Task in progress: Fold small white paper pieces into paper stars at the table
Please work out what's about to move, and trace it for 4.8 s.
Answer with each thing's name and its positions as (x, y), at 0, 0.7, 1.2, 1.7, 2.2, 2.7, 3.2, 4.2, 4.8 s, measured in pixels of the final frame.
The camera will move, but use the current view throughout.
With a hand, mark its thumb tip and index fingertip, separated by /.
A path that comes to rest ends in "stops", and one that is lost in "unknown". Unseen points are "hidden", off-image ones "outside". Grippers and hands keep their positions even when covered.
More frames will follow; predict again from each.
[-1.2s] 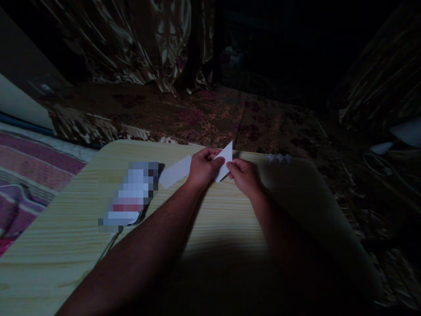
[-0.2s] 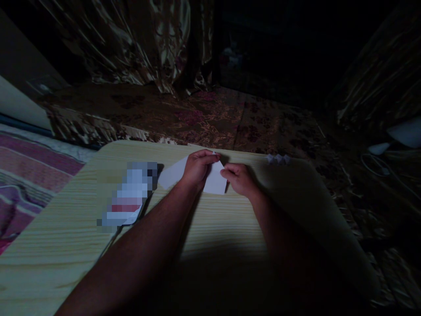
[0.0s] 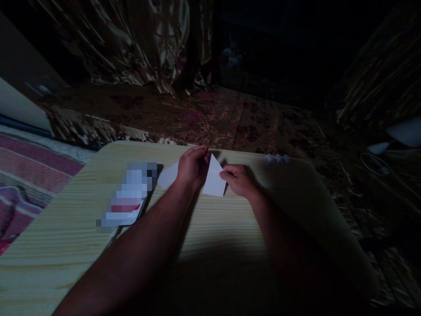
folded white paper piece: (214, 179) (221, 181) (215, 172) (226, 168) (224, 170) (221, 173) (220, 172) (222, 177) (227, 175)
left hand: (210, 151)/(208, 151) (227, 165)/(222, 166) (216, 154)/(211, 158) (228, 165)/(227, 157) (224, 163)/(226, 158) (222, 163)/(223, 159) (222, 162)/(220, 159) (226, 162)/(226, 155) (227, 162)/(223, 158)
right hand: (221, 173)/(228, 180) (226, 166)/(229, 172) (231, 169)/(232, 174) (231, 161)/(233, 163) (229, 164)/(230, 164) (229, 164)/(228, 162) (231, 165)/(230, 163) (227, 165)/(228, 167) (229, 163)/(232, 162)

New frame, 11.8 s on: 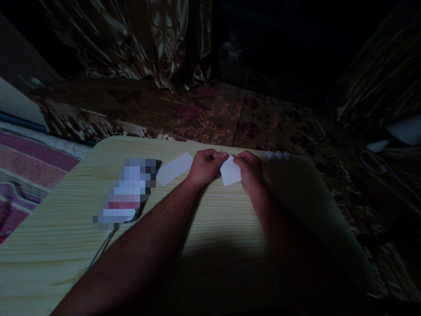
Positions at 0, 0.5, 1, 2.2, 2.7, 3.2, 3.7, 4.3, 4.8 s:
folded white paper piece: (230, 171) (231, 171) (233, 170) (225, 161) (225, 168) (226, 173) (225, 174) (225, 179) (225, 178)
left hand: (228, 155)/(221, 164) (229, 158)/(221, 165) (230, 157)/(224, 165) (225, 155)/(220, 158) (229, 161)/(225, 164) (230, 165)/(226, 168) (227, 163)/(226, 165) stops

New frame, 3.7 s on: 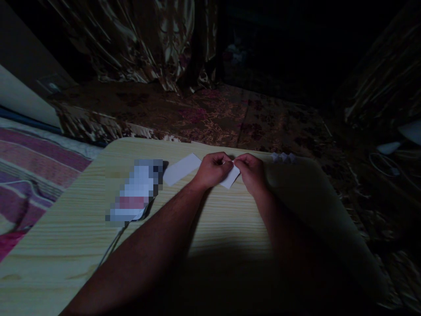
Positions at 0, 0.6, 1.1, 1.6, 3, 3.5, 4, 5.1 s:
folded white paper piece: (230, 176) (230, 180) (230, 180) (234, 174) (228, 170) (228, 167) stops
left hand: (232, 164)/(231, 167) (231, 167)/(230, 169) (232, 166)/(229, 169) (229, 162)/(228, 165) (229, 156)/(227, 160) (230, 156)/(229, 150) (229, 155)/(228, 149) (229, 164)/(231, 151)

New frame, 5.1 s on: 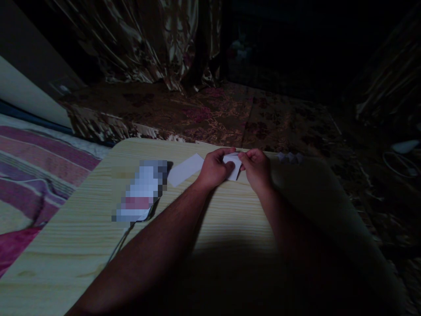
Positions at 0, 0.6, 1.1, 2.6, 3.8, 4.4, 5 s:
right hand: (240, 153)/(245, 158) (235, 159)/(237, 151) (241, 156)/(241, 149) (242, 161)/(241, 156) (244, 158)/(243, 151) (235, 165)/(237, 161) (236, 164)/(236, 165)

